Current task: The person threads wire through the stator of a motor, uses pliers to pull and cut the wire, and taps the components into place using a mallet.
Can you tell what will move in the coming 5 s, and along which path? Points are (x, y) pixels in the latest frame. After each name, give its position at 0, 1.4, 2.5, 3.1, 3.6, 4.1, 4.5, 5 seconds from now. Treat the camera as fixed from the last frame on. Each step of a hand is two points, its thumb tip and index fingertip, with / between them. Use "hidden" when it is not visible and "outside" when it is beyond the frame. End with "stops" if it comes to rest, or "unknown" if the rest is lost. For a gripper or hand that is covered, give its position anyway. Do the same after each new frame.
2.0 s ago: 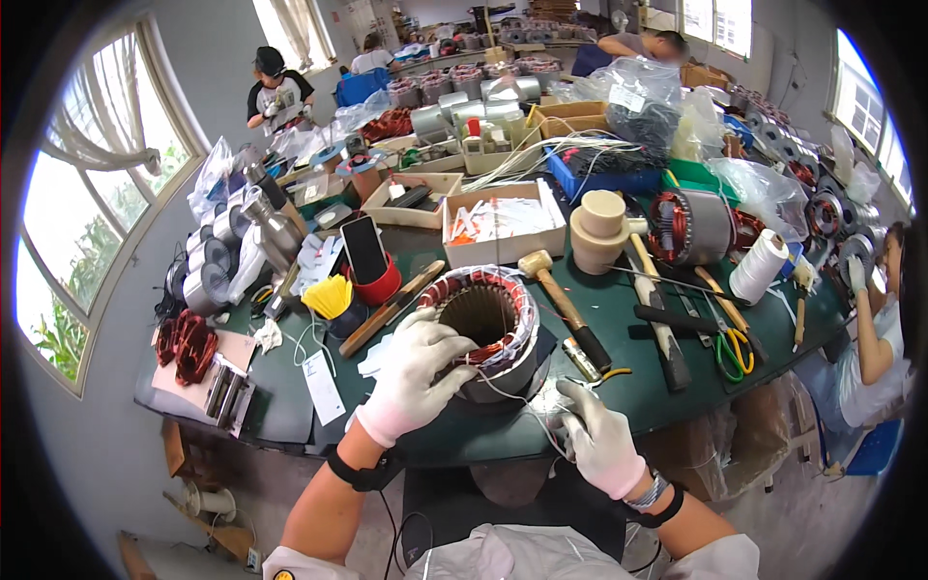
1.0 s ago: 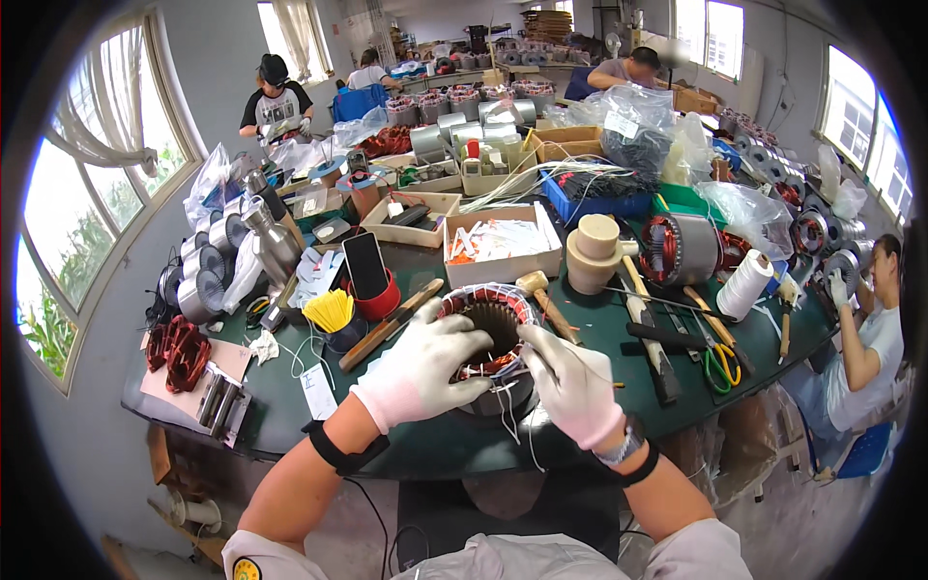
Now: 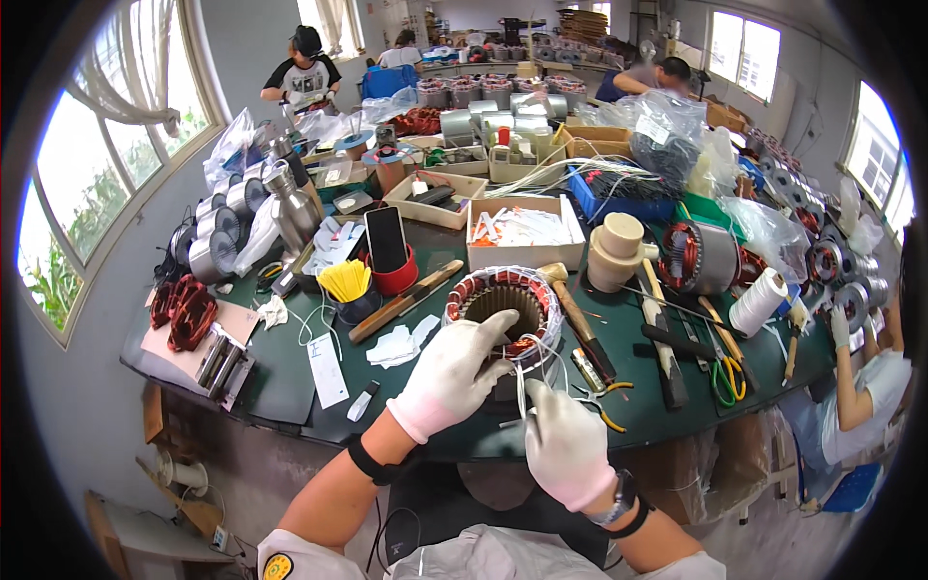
white lacing cord: (522, 389) (535, 385) (582, 492) (533, 370) (533, 375) (536, 373) (537, 371) (538, 364)
left hand: (504, 367)/(513, 313) (509, 366)/(516, 344) (496, 362)/(502, 342) stops
right hand: (533, 419)/(533, 396) (542, 412)/(531, 398) (581, 433)/(577, 408) (572, 350)/(562, 340) (558, 344)/(551, 336) (554, 325)/(557, 312) (567, 310)/(565, 298) (596, 326)/(598, 309)

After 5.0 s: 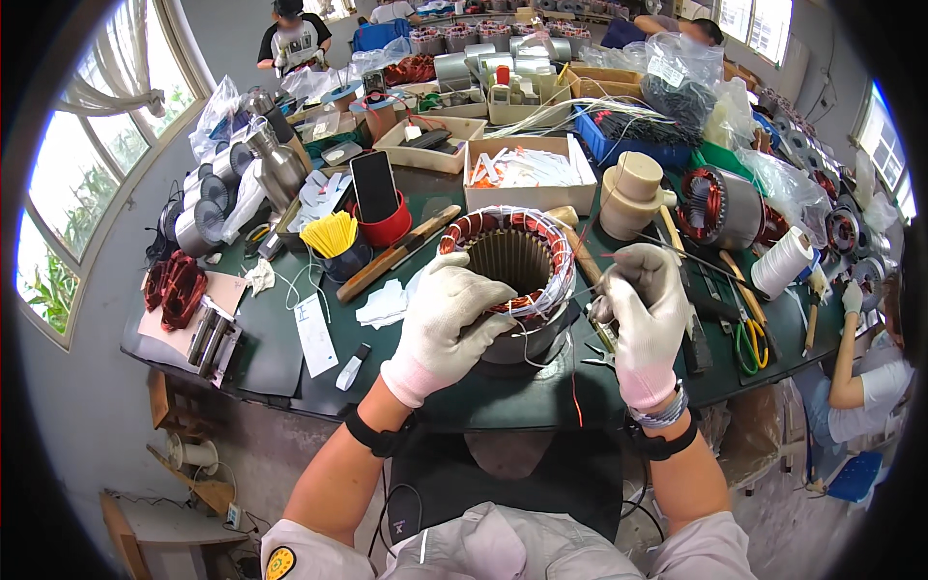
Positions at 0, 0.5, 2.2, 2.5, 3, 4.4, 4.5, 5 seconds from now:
white lacing cord: (548, 322) (550, 323) (536, 377) (564, 320) (627, 353) (563, 361) (543, 356) (546, 376)
left hand: (509, 324)/(511, 298) (507, 324)/(511, 298) (507, 320)/(510, 298) (505, 319)/(507, 296) (499, 320)/(504, 297) (523, 326)/(524, 305) (521, 329)/(525, 307) (453, 328)/(442, 276)
right hand: (616, 277)/(618, 256) (606, 279)/(606, 257) (498, 448)/(506, 444) (589, 356)/(579, 349) (691, 431)/(675, 386) (558, 384)/(564, 387) (521, 389)/(530, 392) (570, 438)/(561, 403)

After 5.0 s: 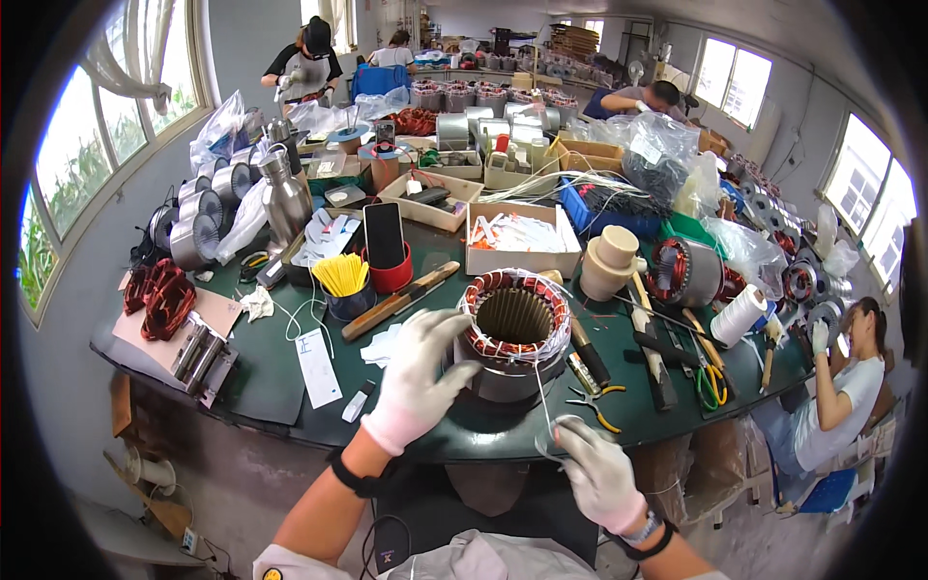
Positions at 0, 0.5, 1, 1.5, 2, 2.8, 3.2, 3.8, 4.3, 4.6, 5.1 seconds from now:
green and yellow scissors: (708, 377) (708, 377) (708, 377) (708, 377) (708, 377) (708, 377) (708, 377) (694, 389) (602, 410) stops
small black blade with white wrapped handle: (358, 400) (358, 400) (358, 400) (358, 400) (358, 400) (358, 383) (350, 377) (338, 369) stops
left hand: (467, 368)/(466, 322) (449, 444)/(451, 412) (457, 460)/(458, 451) (181, 351)/(181, 353) (373, 432)/(355, 414) (341, 396)/(345, 374) (339, 400)/(334, 363) (531, 430)/(540, 423) (530, 429)/(533, 428) stops
right hand: (564, 461)/(556, 432) (667, 508)/(668, 506) (490, 456)/(483, 437) (478, 446)/(470, 433) (476, 452)/(471, 444) (470, 473)/(471, 464) (695, 392)/(695, 386) (700, 399)/(698, 370) (587, 438)/(592, 403) (587, 438)/(593, 406) (587, 431)/(588, 405)

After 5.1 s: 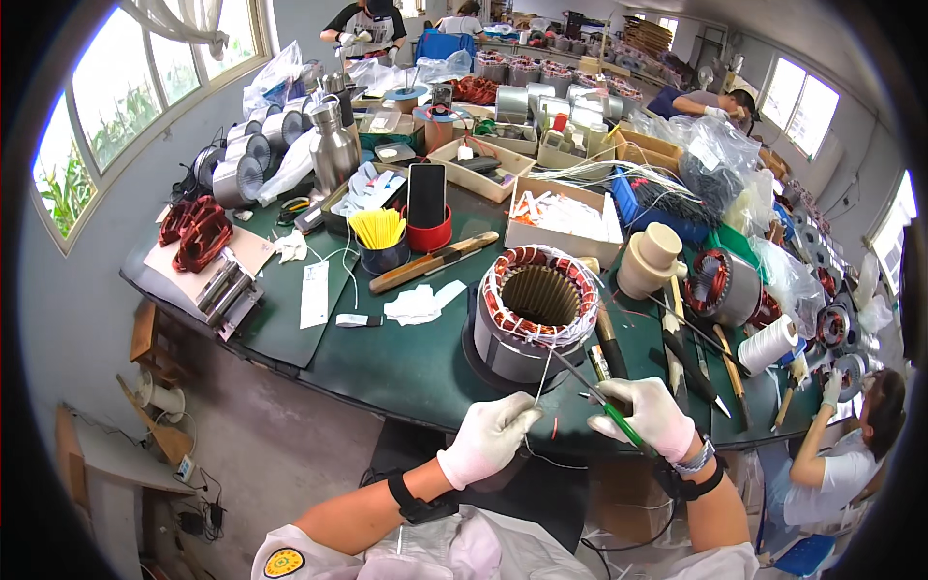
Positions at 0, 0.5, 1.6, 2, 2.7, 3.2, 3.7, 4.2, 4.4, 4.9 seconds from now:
white lacing cord: (539, 391) (631, 473) hidden hidden hidden hidden hidden hidden hidden hidden
green and yellow scissors: (609, 407) (678, 474) (673, 377) (660, 379) stops
cigarette lighter: (599, 364) (599, 364) (599, 364) (610, 350) (600, 366) (576, 382) (575, 381) (576, 382) (582, 368) (599, 371)
left hand: (534, 413)/(539, 412) (604, 492)/(606, 484) (413, 375)/(415, 364) (413, 382)/(415, 371) (414, 383)/(415, 373) (407, 382)/(412, 373) (408, 382)/(413, 373) (408, 382)/(413, 372) (407, 381)/(413, 373) (434, 365)/(442, 342)
right hand: (592, 428)/(599, 402) (659, 489)/(665, 476) (668, 402)/(686, 384) (603, 373)/(610, 366) (598, 372)/(603, 358) (553, 375)/(579, 372) (555, 377)/(579, 373) (556, 379)/(581, 377) (546, 370)/(592, 364) (584, 376)/(608, 364)

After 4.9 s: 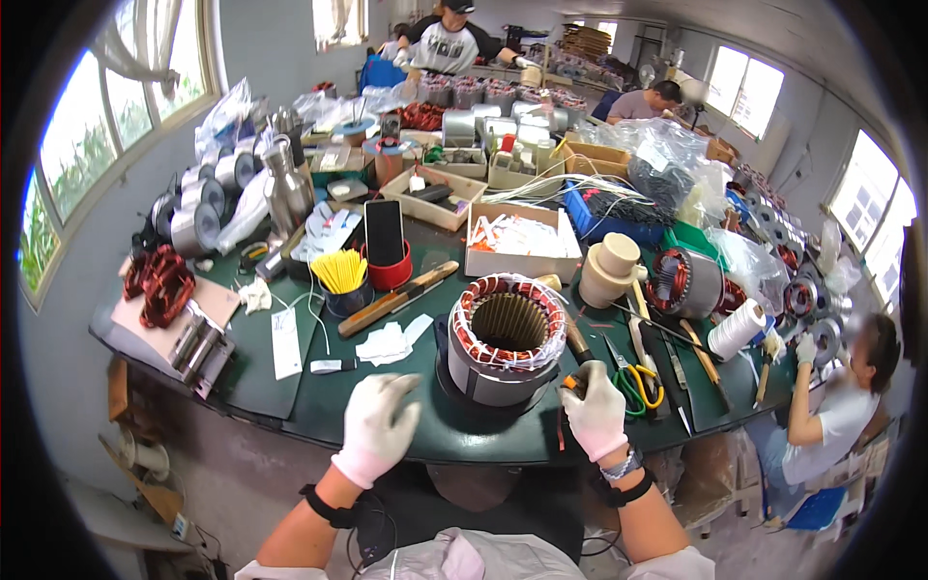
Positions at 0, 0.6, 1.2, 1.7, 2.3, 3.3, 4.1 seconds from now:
wooden mallet: (573, 331) (573, 331) (573, 331) (573, 331) (573, 331) (573, 331) (555, 354)
cigarette lighter: (574, 384) (560, 392) (559, 401) (562, 398) (567, 416) (563, 397) hidden
left hand: (415, 403)/(419, 380) (537, 396)/(563, 378) (551, 296)/(549, 291) (455, 203)/(457, 182) (546, 294)/(554, 288) (498, 257)/(495, 261) (494, 320)/(481, 315)
right hand: (561, 391)/(582, 376) (561, 411)/(573, 398) (562, 414)/(573, 408) (565, 411)/(574, 402) (568, 423)/(575, 408) (575, 354)/(564, 376) (577, 383)/(584, 376)

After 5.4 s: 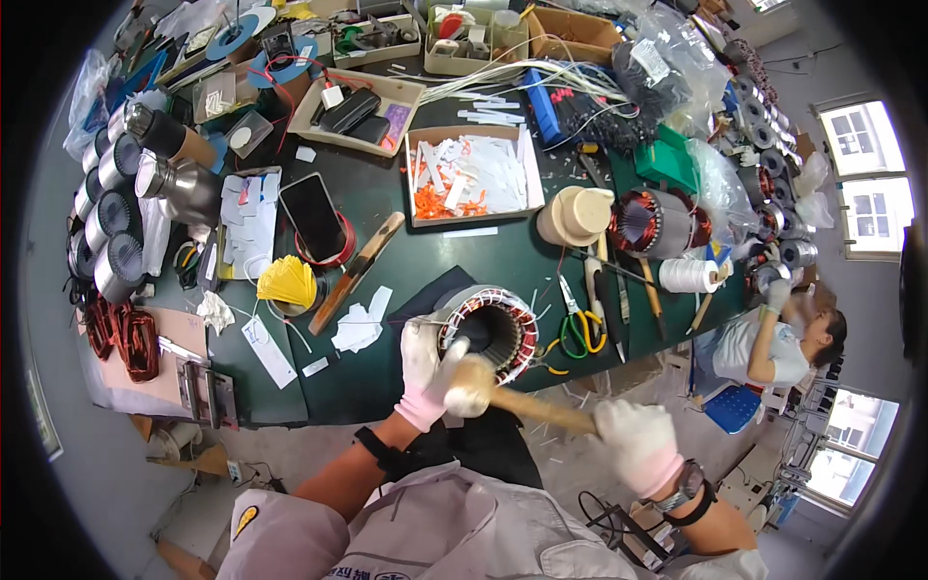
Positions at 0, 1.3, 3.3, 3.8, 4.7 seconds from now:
wooden mallet: (529, 406) (492, 386) (534, 286) stops
beige stepped forming plug: (574, 216) (574, 216) (506, 363) (494, 336) (511, 362)
left hand: (463, 346)/(449, 314) (472, 391)/(431, 318) (484, 413)/(478, 392) (593, 358)/(579, 336) (560, 377)/(564, 343)
right hand: (596, 441)/(610, 431) (509, 448)/(519, 449) (518, 401)/(507, 350) (493, 390)/(492, 354) (510, 405)/(507, 376)

